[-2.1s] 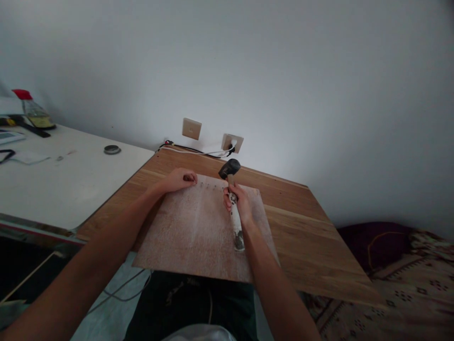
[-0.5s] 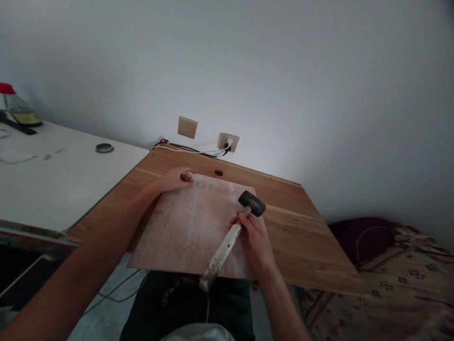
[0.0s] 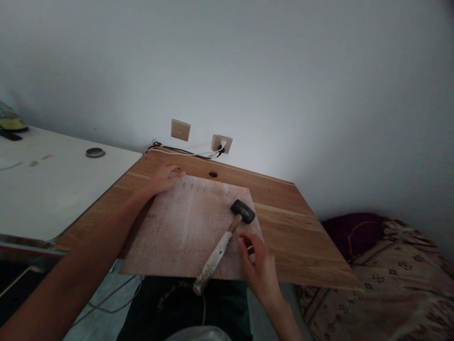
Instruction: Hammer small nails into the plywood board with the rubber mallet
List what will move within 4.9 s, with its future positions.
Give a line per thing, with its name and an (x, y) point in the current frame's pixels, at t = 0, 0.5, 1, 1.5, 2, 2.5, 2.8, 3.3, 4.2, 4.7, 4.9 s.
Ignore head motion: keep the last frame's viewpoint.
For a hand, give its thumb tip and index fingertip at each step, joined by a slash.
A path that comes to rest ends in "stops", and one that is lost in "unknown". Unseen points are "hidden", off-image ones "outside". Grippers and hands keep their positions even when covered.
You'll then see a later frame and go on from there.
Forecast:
black rubber mallet with white handle: (227, 238) (262, 239) (321, 245) (313, 245) (254, 247) (253, 238) stops
plywood board: (197, 225) (235, 229) (288, 232) (279, 233) (224, 233) stops
bunch of small nails: (208, 189) (234, 193) (279, 201) (274, 201) (227, 195) (227, 194) (227, 194) (227, 194) (227, 195) (226, 194) (248, 183)
left hand: (184, 174)/(183, 172) (212, 182)/(211, 177) (268, 216)/(265, 211) (266, 240)/(261, 230) (201, 214)/(199, 210) (198, 190)/(201, 192) (202, 182)/(203, 183) (204, 183)/(201, 187) (211, 175)/(206, 182) (218, 187)/(210, 192) (219, 173)/(216, 182)
right hand: (240, 242)/(236, 239) (268, 264)/(264, 254) (342, 278)/(342, 265) (351, 282)/(333, 266) (283, 271)/(270, 251) (257, 245)/(241, 235) (260, 209)/(254, 203) (251, 184)/(249, 187) (250, 176)/(249, 184) (233, 193)/(232, 195) (241, 179)/(239, 186)

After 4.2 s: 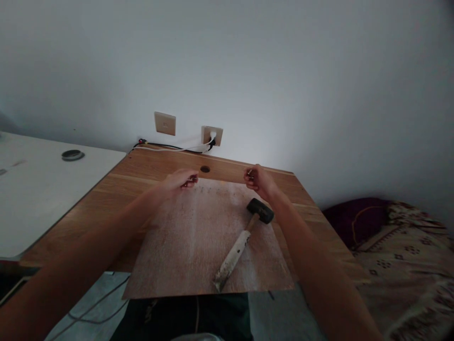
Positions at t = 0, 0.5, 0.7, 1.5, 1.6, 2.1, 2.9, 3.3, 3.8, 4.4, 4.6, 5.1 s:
bunch of small nails: (217, 191) (218, 190) (240, 177) (235, 178) (239, 178) (207, 182) hidden hidden (207, 215) (211, 212) (210, 208) (212, 208)
left hand: (200, 171)/(195, 179) (209, 184)/(201, 189) (208, 168)/(207, 178) (215, 184)/(211, 188) (216, 175)/(213, 179) (206, 170)/(208, 168) (227, 174)/(234, 165) (216, 176)/(225, 175) (170, 226)/(175, 219) (193, 227)/(197, 228) (189, 222)/(193, 222) (218, 240)/(224, 241)
right hand: (243, 169)/(242, 178) (226, 188)/(226, 191) (233, 173)/(231, 180) (227, 172)/(229, 179) (233, 169)/(235, 177) (212, 167)/(207, 171) unknown

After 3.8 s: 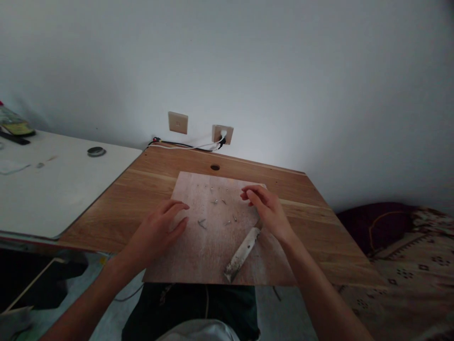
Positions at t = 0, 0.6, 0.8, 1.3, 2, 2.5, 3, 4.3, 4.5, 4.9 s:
black rubber mallet with white handle: (253, 235) (253, 235) (253, 235) (253, 235) (253, 235) (253, 235) (189, 213) (256, 245) (256, 244) (289, 255)
plywood board: (221, 225) (221, 225) (221, 225) (221, 225) (221, 225) (221, 226) (165, 209) (221, 238) stops
bunch of small nails: (218, 210) (222, 208) (221, 204) (222, 204) (228, 200) (218, 200) (167, 192) (220, 216) stops
left hand: (183, 219)/(188, 212) (204, 221)/(207, 223) (200, 216)/(204, 217) (227, 234)/(233, 236) (220, 213)/(228, 208) (165, 232)/(164, 224) unknown
right hand: (246, 191)/(240, 192) (294, 241)/(291, 238) (297, 244)/(294, 241) (294, 247)/(290, 243) (296, 252)/(295, 245) (290, 256)/(285, 249) (228, 238)/(225, 230) (275, 240)/(274, 231) (257, 235)/(254, 235) (279, 231)/(278, 233)

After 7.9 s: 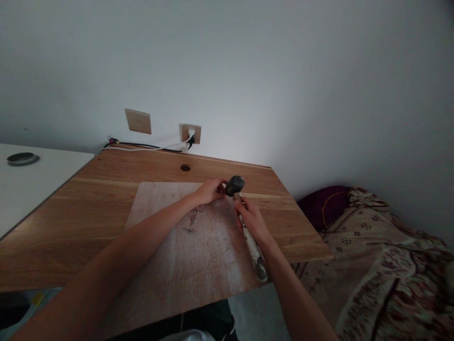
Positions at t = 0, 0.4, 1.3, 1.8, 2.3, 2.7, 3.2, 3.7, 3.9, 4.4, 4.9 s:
black rubber mallet with white handle: (245, 224) (247, 227) (247, 227) (247, 227) (234, 222) (250, 231) (249, 233) (245, 230) (229, 224) (230, 227) (234, 239)
left hand: (223, 196)/(229, 186) (202, 210)/(202, 207) (212, 193)/(213, 198) (216, 195)/(218, 195) (200, 195)/(204, 191) (186, 204)/(190, 205) (203, 194)/(205, 198) (205, 195)/(212, 190) (205, 195)/(211, 189) (198, 199)/(205, 193) (191, 197)/(193, 200)
right hand: (232, 201)/(236, 208) (238, 205)/(240, 209) (238, 205)/(240, 212) (238, 203)/(238, 207) (223, 200)/(226, 207) (239, 208)/(240, 213) (240, 208)/(242, 218) (234, 205)/(234, 210) (218, 201)/(221, 208) (216, 203)/(219, 211) (216, 215)/(221, 224)

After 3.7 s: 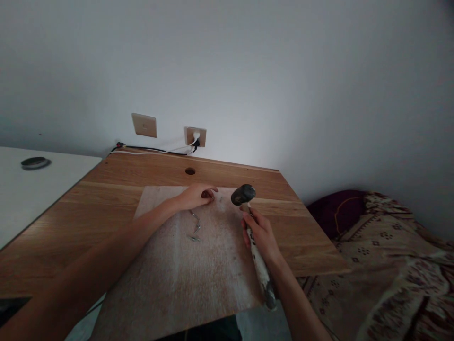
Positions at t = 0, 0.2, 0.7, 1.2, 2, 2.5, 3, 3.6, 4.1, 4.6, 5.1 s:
black rubber mallet with white handle: (252, 239) (234, 232) (234, 235) (239, 248) (231, 235) (224, 233) (234, 248) (235, 248) (214, 229) (213, 234) (227, 246)
left hand: (209, 200)/(217, 195) (209, 200)/(215, 194) (202, 204)/(209, 197) (194, 202)/(197, 205) (200, 200)/(208, 191) (196, 200)/(205, 188) (197, 228)/(199, 233) (191, 201)/(195, 201) (190, 201)/(198, 190) (191, 200)/(198, 189) (189, 235)/(195, 235)
right hand: (240, 212)/(239, 217) (222, 207)/(226, 215) (220, 209)/(224, 217) (221, 222)/(226, 232) (216, 210)/(220, 219) (208, 208)/(214, 217) (217, 223)/(225, 233) (219, 222)/(226, 234) (199, 206)/(205, 213) (197, 210)/(202, 216) (208, 221)/(215, 231)

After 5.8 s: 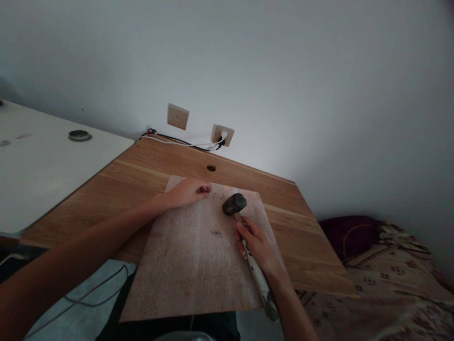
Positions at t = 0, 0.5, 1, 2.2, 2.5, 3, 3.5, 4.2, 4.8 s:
black rubber mallet with white handle: (246, 248) (246, 248) (232, 229) (240, 237) (243, 247) (239, 240) (235, 239) (237, 242) (237, 242)
left hand: (206, 193)/(208, 195) (206, 194)/(207, 194) (203, 194)/(210, 190) (210, 215)/(213, 214) (221, 235)/(219, 242) (199, 193)/(201, 195) (200, 200)/(204, 199) (197, 206)/(202, 210) (200, 192)/(201, 194)
right hand: (234, 221)/(237, 233) (233, 222)/(236, 233) (220, 205)/(222, 214) (225, 213)/(229, 221) (229, 222)/(233, 230) (226, 215)/(229, 224) (221, 213)/(225, 222) (225, 217)/(228, 227) (225, 217)/(229, 226)

